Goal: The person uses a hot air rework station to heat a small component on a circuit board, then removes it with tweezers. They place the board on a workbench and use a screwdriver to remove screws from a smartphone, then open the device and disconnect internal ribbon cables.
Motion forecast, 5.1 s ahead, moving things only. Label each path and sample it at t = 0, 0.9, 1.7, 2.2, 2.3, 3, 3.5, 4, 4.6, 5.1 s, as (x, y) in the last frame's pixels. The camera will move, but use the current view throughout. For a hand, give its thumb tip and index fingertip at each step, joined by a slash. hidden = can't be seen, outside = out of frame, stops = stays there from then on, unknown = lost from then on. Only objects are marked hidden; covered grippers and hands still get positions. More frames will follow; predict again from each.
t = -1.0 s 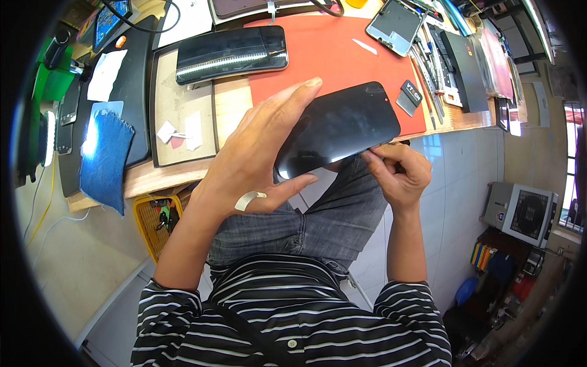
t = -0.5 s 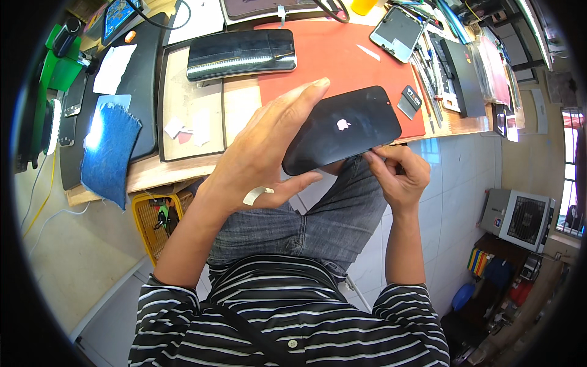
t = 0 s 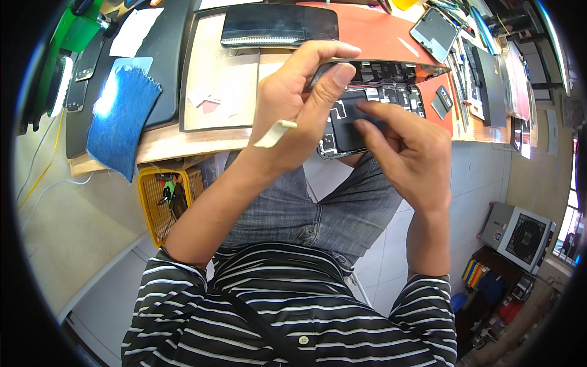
left hand: (349, 69)/(353, 60) (339, 69)/(350, 55) (344, 86)/(350, 68) (343, 85)/(351, 68) (342, 85)/(351, 68) (333, 65)/(345, 40) (328, 60)/(344, 40) stops
right hand: (367, 124)/(365, 104) (386, 120)/(395, 121) (405, 108)/(411, 117) (410, 103)/(415, 112) (410, 104)/(415, 113) (348, 112)/(348, 99) (336, 108)/(347, 99) (362, 103)/(374, 101) (391, 108)/(404, 116) (390, 121)/(392, 111)

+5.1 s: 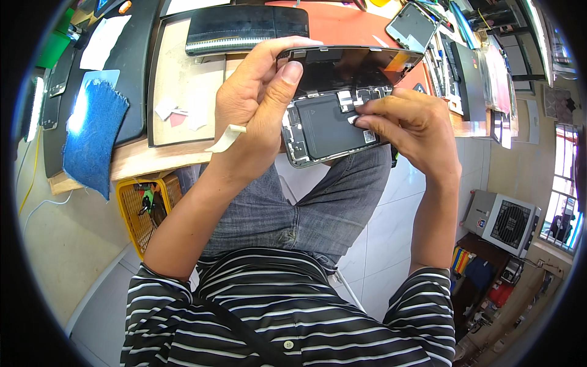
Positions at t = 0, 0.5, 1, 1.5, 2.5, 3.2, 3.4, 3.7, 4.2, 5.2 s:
silver precision screwdriver: hidden hidden hidden hidden hidden (359, 147) (357, 148) (356, 148) (367, 144) (374, 126)
left hand: (296, 66)/(312, 40) (295, 65)/(310, 41) (295, 66)/(311, 43) (294, 73)/(303, 44) (286, 90)/(302, 77) (295, 94)/(312, 88) (296, 94)/(311, 86) (297, 94)/(312, 89) (301, 97)/(312, 90) (319, 122)/(314, 107)
right hand: (364, 122)/(366, 112) (355, 113)/(360, 104) (361, 108)/(364, 101) (385, 160)/(383, 135) (451, 70)/(452, 76) (374, 155)/(378, 143) (370, 155)/(375, 143) (370, 155)/(374, 143) (382, 153)/(385, 141) (393, 134)/(397, 121)

